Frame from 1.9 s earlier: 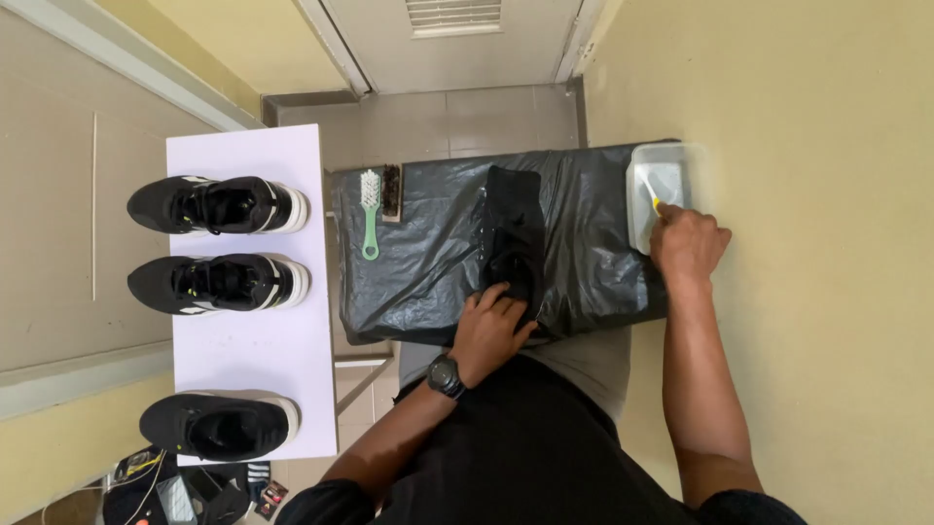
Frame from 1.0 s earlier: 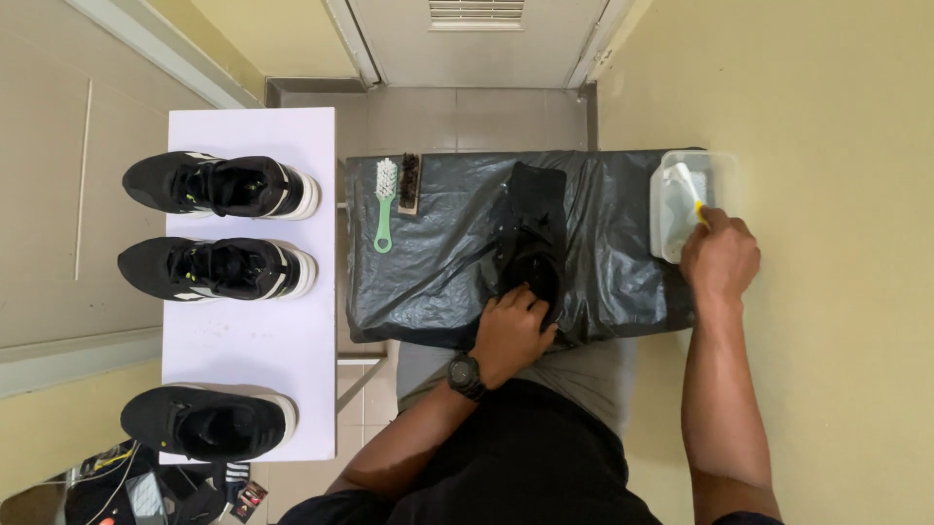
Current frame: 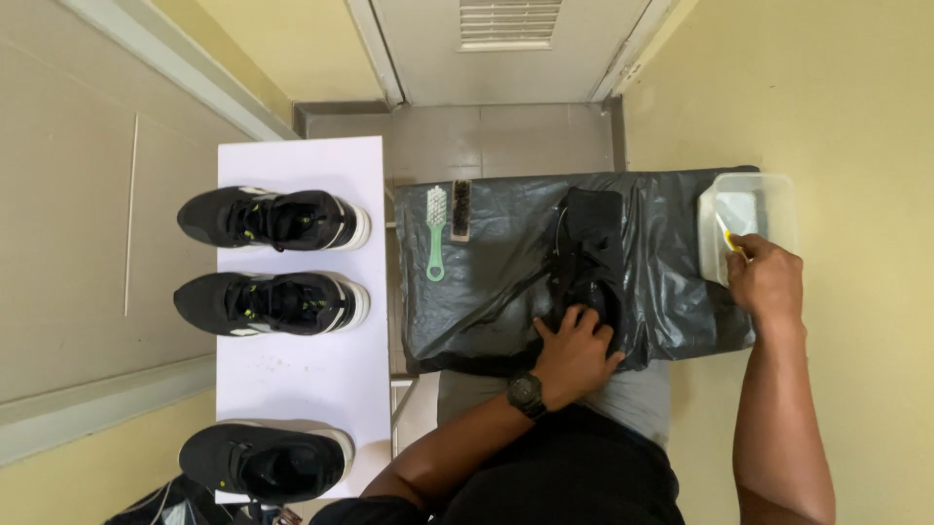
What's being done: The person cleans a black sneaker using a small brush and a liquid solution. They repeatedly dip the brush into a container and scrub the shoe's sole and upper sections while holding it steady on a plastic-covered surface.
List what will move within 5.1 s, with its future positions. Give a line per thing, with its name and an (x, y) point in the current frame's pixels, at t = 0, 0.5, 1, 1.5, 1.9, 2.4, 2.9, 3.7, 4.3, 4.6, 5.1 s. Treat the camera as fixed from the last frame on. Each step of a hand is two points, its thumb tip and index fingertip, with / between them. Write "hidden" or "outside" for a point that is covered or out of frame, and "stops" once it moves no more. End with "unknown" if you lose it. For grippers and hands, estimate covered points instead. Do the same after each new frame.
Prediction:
black velcro sneaker with white sole: (590, 267) (594, 277) (592, 279) (597, 274) (595, 271) (597, 269) (622, 262) (597, 270) (591, 248) (590, 248) (583, 244)
yellow and white toothbrush: (730, 239) (778, 242) (761, 292) (760, 292) (762, 282) (756, 279) (760, 280) (776, 276) (683, 295) (632, 296) (612, 302)
left hand: (622, 357)/(603, 337) (622, 370)/(606, 349) (620, 363)/(605, 340) (623, 355)/(608, 332) (618, 350)/(606, 332) (602, 339)/(591, 328) (594, 320)/(602, 314) (559, 326)/(553, 338) (546, 295)/(545, 283) (572, 332)/(550, 281) (550, 322)/(544, 275)
right hand: (737, 254)/(732, 239) (788, 276)/(789, 249) (765, 329)/(763, 302) (767, 327)/(762, 300) (763, 326)/(765, 293) (757, 313)/(765, 287) (756, 315)/(767, 289) (771, 316)/(786, 285) (693, 316)/(689, 300) (641, 310)/(638, 295) (620, 313)/(619, 314)

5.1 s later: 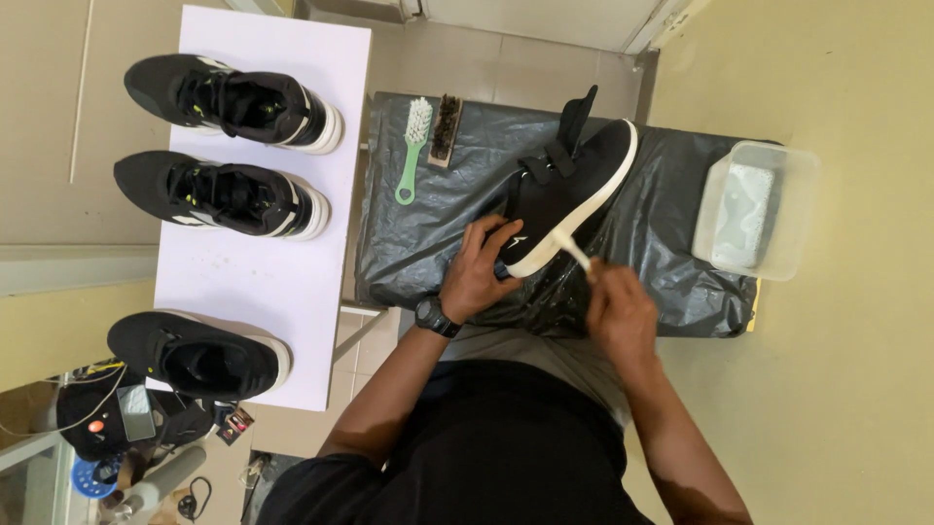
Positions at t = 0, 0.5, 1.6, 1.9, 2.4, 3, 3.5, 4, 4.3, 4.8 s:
yellow and white toothbrush: (587, 264) (560, 279) (559, 282) (570, 275) (636, 208) (556, 292) (639, 213) (605, 233) (554, 288) (632, 210)
left hand: (518, 274)/(519, 221) (516, 270)/(520, 218) (521, 275)/(520, 218) (537, 279)/(523, 219) stops
right hand: (592, 277)/(591, 279) (570, 296)/(565, 288) (567, 297)/(561, 291) (579, 291)/(574, 282) (644, 223)/(638, 214) (566, 302)/(557, 298) (646, 235)/(642, 224) (615, 256)/(609, 247) (565, 301)/(558, 291) (641, 228)/(638, 219)

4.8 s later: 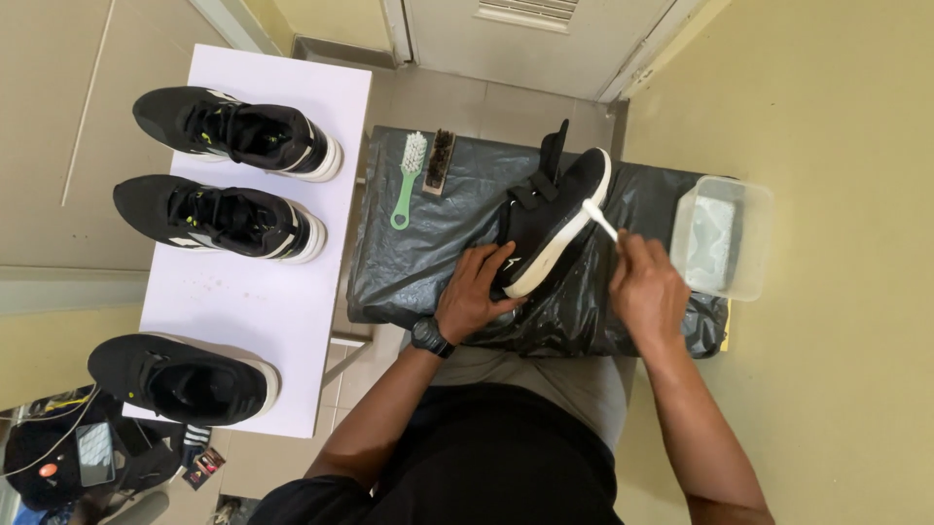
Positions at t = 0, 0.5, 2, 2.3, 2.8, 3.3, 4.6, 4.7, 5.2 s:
yellow and white toothbrush: (613, 235) (630, 173) (626, 198) (626, 198) (631, 170) (571, 254) (593, 235) (614, 216) (645, 166)
right hand: (621, 251)/(618, 243) (636, 181)/(636, 182) (633, 205)/(634, 213) (635, 207)/(635, 215) (639, 177)/(637, 180) (582, 266)/(573, 262) (606, 244)/(605, 254) (627, 226)/(627, 230) (651, 170)/(652, 176)

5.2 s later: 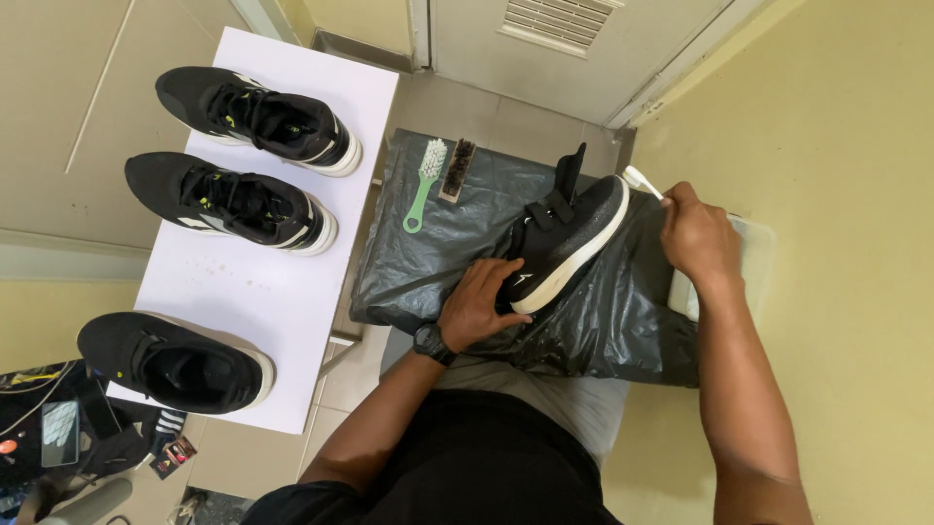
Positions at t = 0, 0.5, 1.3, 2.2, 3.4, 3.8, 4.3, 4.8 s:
yellow and white toothbrush: (661, 197) (651, 232) (647, 210) (580, 297) (555, 312) (596, 281) (537, 319) (580, 288)
right hand: (668, 202)/(667, 207) (658, 238)/(654, 244) (653, 220)/(650, 217) (586, 307)/(582, 304) (560, 322)/(561, 318) (597, 290)/(610, 294) (537, 329)/(552, 335) (579, 298)/(593, 307)

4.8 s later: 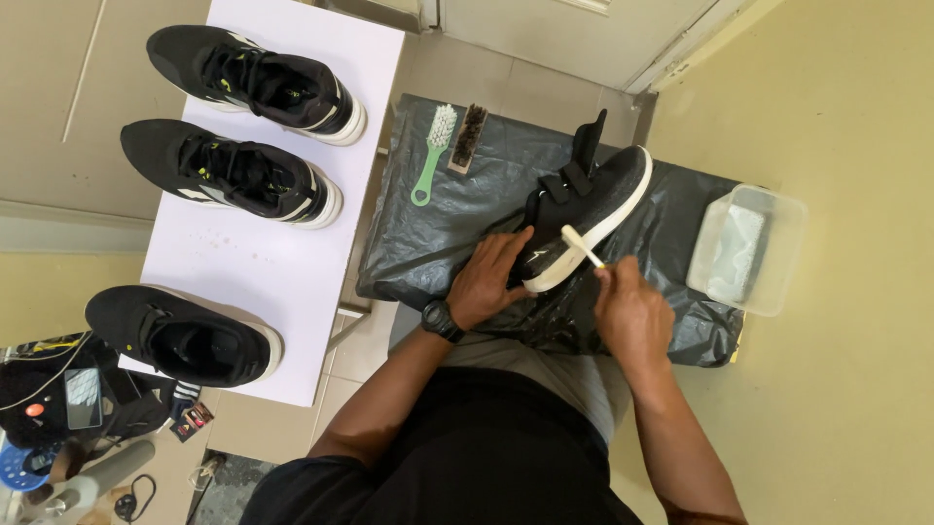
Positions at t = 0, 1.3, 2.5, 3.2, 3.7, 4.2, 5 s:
yellow and white toothbrush: (598, 262) (568, 315) (574, 282) (621, 246) (598, 263) (555, 285) (582, 283)
left hand: (539, 291)/(532, 228) (531, 283)/(533, 227) (538, 287)/(533, 226) (537, 290)/(529, 227) (534, 290)/(526, 227) (532, 289)/(516, 222) (514, 271)/(521, 219)
right hand: (596, 273)/(611, 283) (572, 324)/(589, 333) (574, 294)/(591, 305) (620, 256)/(635, 268) (594, 275)/(609, 284) (558, 294)/(574, 300) (581, 297)/(593, 301)

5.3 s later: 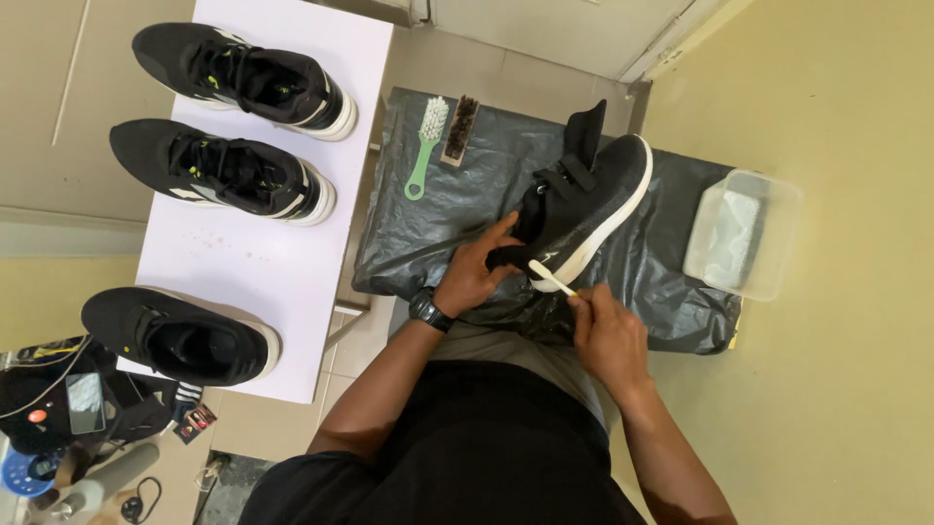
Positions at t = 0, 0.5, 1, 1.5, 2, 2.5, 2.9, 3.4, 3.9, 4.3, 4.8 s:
black velcro sneaker with white sole: (584, 209) (597, 212) (605, 219) (616, 224) (557, 188) (543, 195) stops
yellow and white toothbrush: (568, 290) (610, 267) (614, 273) (626, 275) (748, 261) (724, 242) (759, 257) (683, 281) (565, 287) stops
left hand: (512, 265)/(513, 212) (524, 270)/(537, 234) (546, 281)/(556, 264) (568, 277)/(570, 276) (542, 250)/(553, 257) (530, 265)/(539, 238) (518, 266)/(542, 250) (514, 259)/(539, 229) (513, 255)/(532, 226) (527, 248)/(544, 220) (532, 242)/(544, 218)
right hand: (570, 301)/(581, 302) (616, 275)/(622, 275) (621, 280)/(615, 277) (632, 283)/(634, 274) (744, 288)/(757, 260) (732, 266)/(719, 253) (754, 281)/(767, 257) (678, 293)/(688, 280) (575, 299)/(567, 292) (581, 292)/(567, 289) (580, 294)/(570, 295)

